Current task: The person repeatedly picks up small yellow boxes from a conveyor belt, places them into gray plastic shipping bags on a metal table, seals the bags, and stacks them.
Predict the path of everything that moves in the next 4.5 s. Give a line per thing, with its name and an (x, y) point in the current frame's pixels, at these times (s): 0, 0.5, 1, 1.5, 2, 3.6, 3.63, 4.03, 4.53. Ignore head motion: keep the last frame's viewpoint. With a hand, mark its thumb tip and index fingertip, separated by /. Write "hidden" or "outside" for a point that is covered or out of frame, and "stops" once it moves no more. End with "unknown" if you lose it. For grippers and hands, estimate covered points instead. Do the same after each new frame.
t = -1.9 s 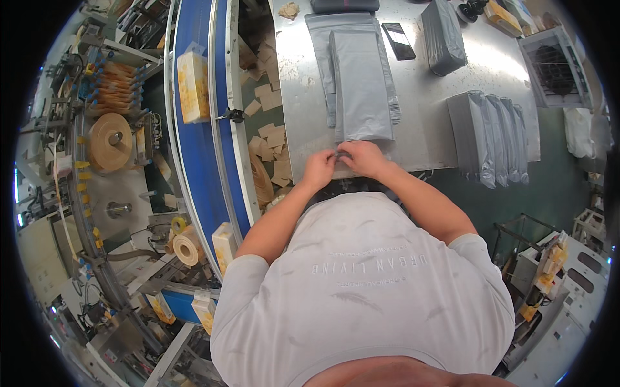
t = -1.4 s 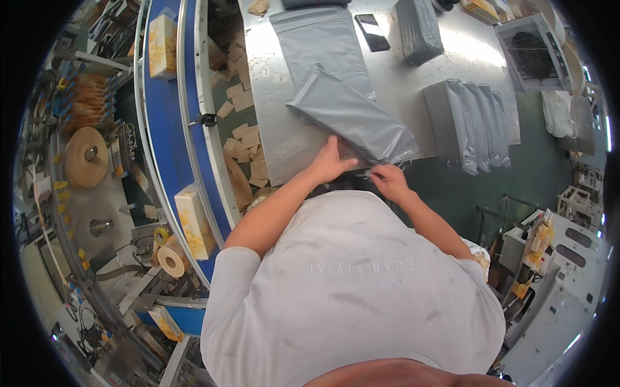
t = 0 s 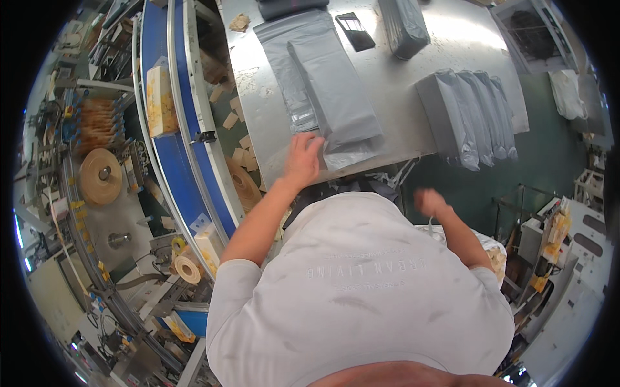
gray plastic shipping bag: (335, 97) (333, 81) (335, 68) (426, 116) (430, 114) (441, 115) stops
gray plastic shipping bag: (286, 53) (286, 53) (286, 53) (286, 53) (286, 53) (286, 53) (286, 53) (307, 42) (315, 48)
yellow floral box: hidden hidden hidden hidden (200, 246) (335, 126) (335, 128) (334, 134) (345, 130)
left hand: (317, 154)/(321, 140) (317, 152)/(319, 147) (326, 114)/(311, 103) (355, 165)/(359, 150) (314, 170)/(314, 163) (320, 125)/(299, 106) (317, 117)/(296, 100) (314, 104)/(313, 87) (316, 116)/(308, 109)
right hand: (421, 206)/(418, 200) (377, 135)/(372, 133) (354, 101)/(360, 92) (433, 163)/(442, 147) (404, 110)/(415, 94) (349, 131)/(353, 107) (349, 131)/(351, 109) (350, 94)/(337, 75) (362, 106)/(350, 91)

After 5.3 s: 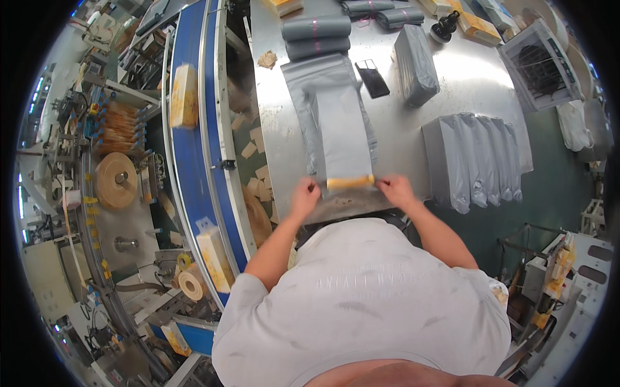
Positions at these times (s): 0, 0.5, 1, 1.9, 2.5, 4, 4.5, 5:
gray plastic shipping bag: (344, 134) (340, 132) (342, 142) (345, 122) (423, 159) (449, 166) stops
gray plastic shipping bag: (315, 75) (315, 75) (315, 75) (315, 75) (315, 75) (315, 75) (315, 75) (323, 97)
yellow floral box: hidden hidden hidden hidden hidden (191, 201) (345, 171) (333, 188)
left hand: (324, 194)/(321, 194) (324, 197)/(324, 195) (322, 202)/(326, 192) (320, 157)/(317, 162) (363, 210)/(366, 195) (197, 211)/(179, 209) (331, 188)/(315, 173) (311, 149)/(306, 128)
right hand: (378, 192)/(378, 193) (331, 197)/(331, 190) (418, 269)/(419, 265) (370, 147)/(372, 151) (421, 202)/(432, 184) (392, 174)/(405, 157) (367, 162)/(371, 145) (359, 152)/(349, 132)

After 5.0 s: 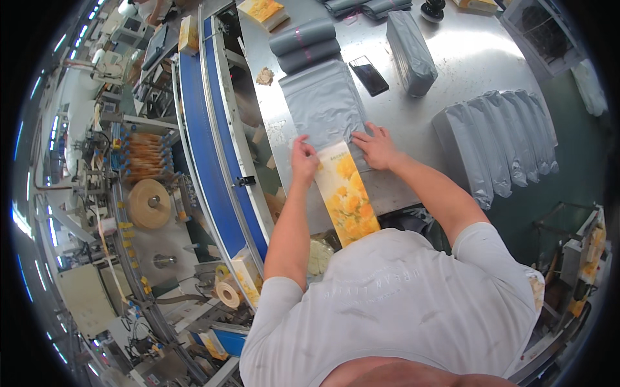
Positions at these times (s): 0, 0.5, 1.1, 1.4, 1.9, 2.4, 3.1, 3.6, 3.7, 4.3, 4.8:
gray plastic shipping bag: (323, 104) (321, 107) (344, 114) (365, 114) (368, 115) (353, 167) (339, 140) (341, 144) (340, 146) (339, 135) (347, 124)
yellow floral box: (346, 193) (349, 186) (354, 193) (365, 187) (363, 191) (365, 222) hidden hidden hidden hidden hidden
thin adhesive backing strip: hidden hidden hidden hidden hidden hidden (338, 201) (411, 216) (443, 244) hidden hidden
left hand: (319, 158)/(312, 138) (332, 162)/(318, 149) (325, 165)/(324, 160) (335, 151)/(331, 148) (339, 154)/(335, 149) (342, 219)/(340, 217) (337, 205)/(336, 201) (339, 215)/(338, 207) (333, 214)/(332, 204) (329, 194)/(329, 192) (344, 168)/(333, 156)
right hand: (367, 154)/(355, 135) (373, 167)/(360, 146) (375, 172)/(378, 173) (386, 171)/(388, 170) (388, 176)/(388, 174) (391, 210)/(391, 209) (344, 206)/(344, 199) (419, 236)/(421, 234) (451, 253)/(451, 251) (385, 177)/(381, 175) (367, 150)/(375, 137)

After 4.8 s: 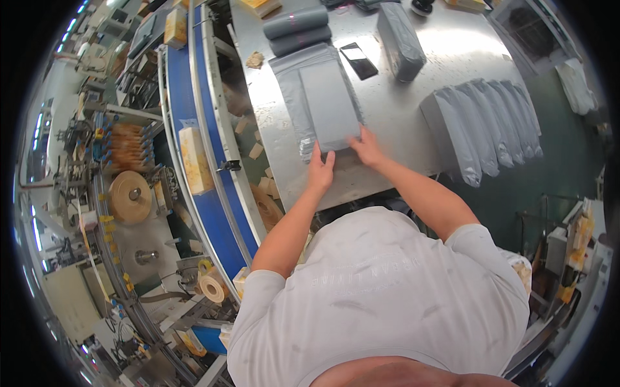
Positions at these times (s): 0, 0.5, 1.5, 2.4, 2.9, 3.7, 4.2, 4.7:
gray plastic shipping bag: (329, 106) (405, 137) (428, 132) stops
gray plastic shipping bag: (288, 87) (288, 87) (288, 87) (288, 87) (288, 87) (308, 93) (311, 92) (335, 148)
yellow floral box: hidden hidden (253, 313) (180, 205) (337, 166) (341, 160) (341, 165) (349, 202)
left hand: (327, 152)/(315, 142) (357, 195)/(358, 185) (260, 247)/(252, 245) (195, 206)/(175, 205) (314, 135)/(299, 126) (320, 145)/(311, 140) (308, 138)/(307, 137) (325, 196)/(324, 196)
right hand: (349, 133)/(356, 121) (412, 186)/(415, 169) (405, 142)/(408, 127) (359, 166)/(357, 149) (352, 149)/(349, 133) (351, 132)/(343, 119) (354, 132)/(357, 134) (374, 191)/(379, 192)

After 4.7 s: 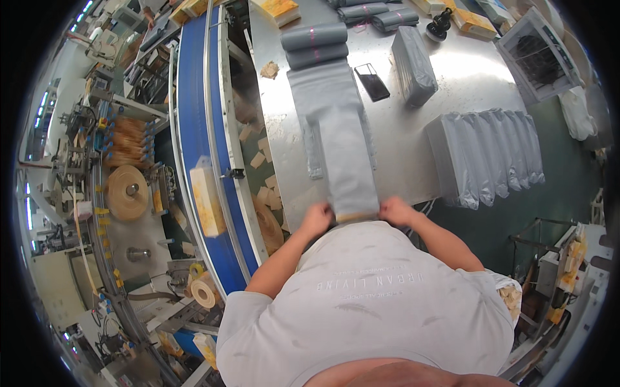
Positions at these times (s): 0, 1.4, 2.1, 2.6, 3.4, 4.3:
gray plastic shipping bag: (347, 163) (341, 131) (347, 120) (428, 159) stops
yellow floral box: hidden hidden hidden hidden (248, 331) (190, 212)
left hand: (331, 209)/(329, 208) (324, 193)/(328, 189) (336, 158)/(326, 149) (362, 211)/(365, 201) (245, 290)/(233, 291) (191, 217)/(164, 212)
right hand: (379, 210)/(383, 211) (383, 185)/(372, 182) (364, 148)/(371, 139) (429, 200)/(438, 184) (402, 173)/(405, 157) (378, 172)/(382, 155)

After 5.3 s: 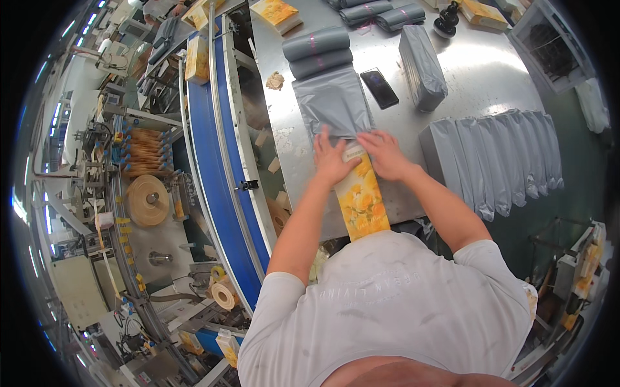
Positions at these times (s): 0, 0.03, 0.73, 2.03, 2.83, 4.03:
gray plastic shipping bag: (333, 104) (330, 108) (331, 123) (348, 156) (339, 148) (419, 178)
left hand: (349, 159)/(341, 139) (345, 158)/(334, 142) (336, 181)/(329, 168) (337, 222)/(337, 217) (326, 210)/(329, 206) (365, 222)/(367, 212)
right hand: (377, 159)/(360, 139) (375, 163)/(358, 144) (378, 160)/(379, 159) (351, 229)/(352, 227) (386, 199)/(380, 196) (375, 213)/(385, 185)

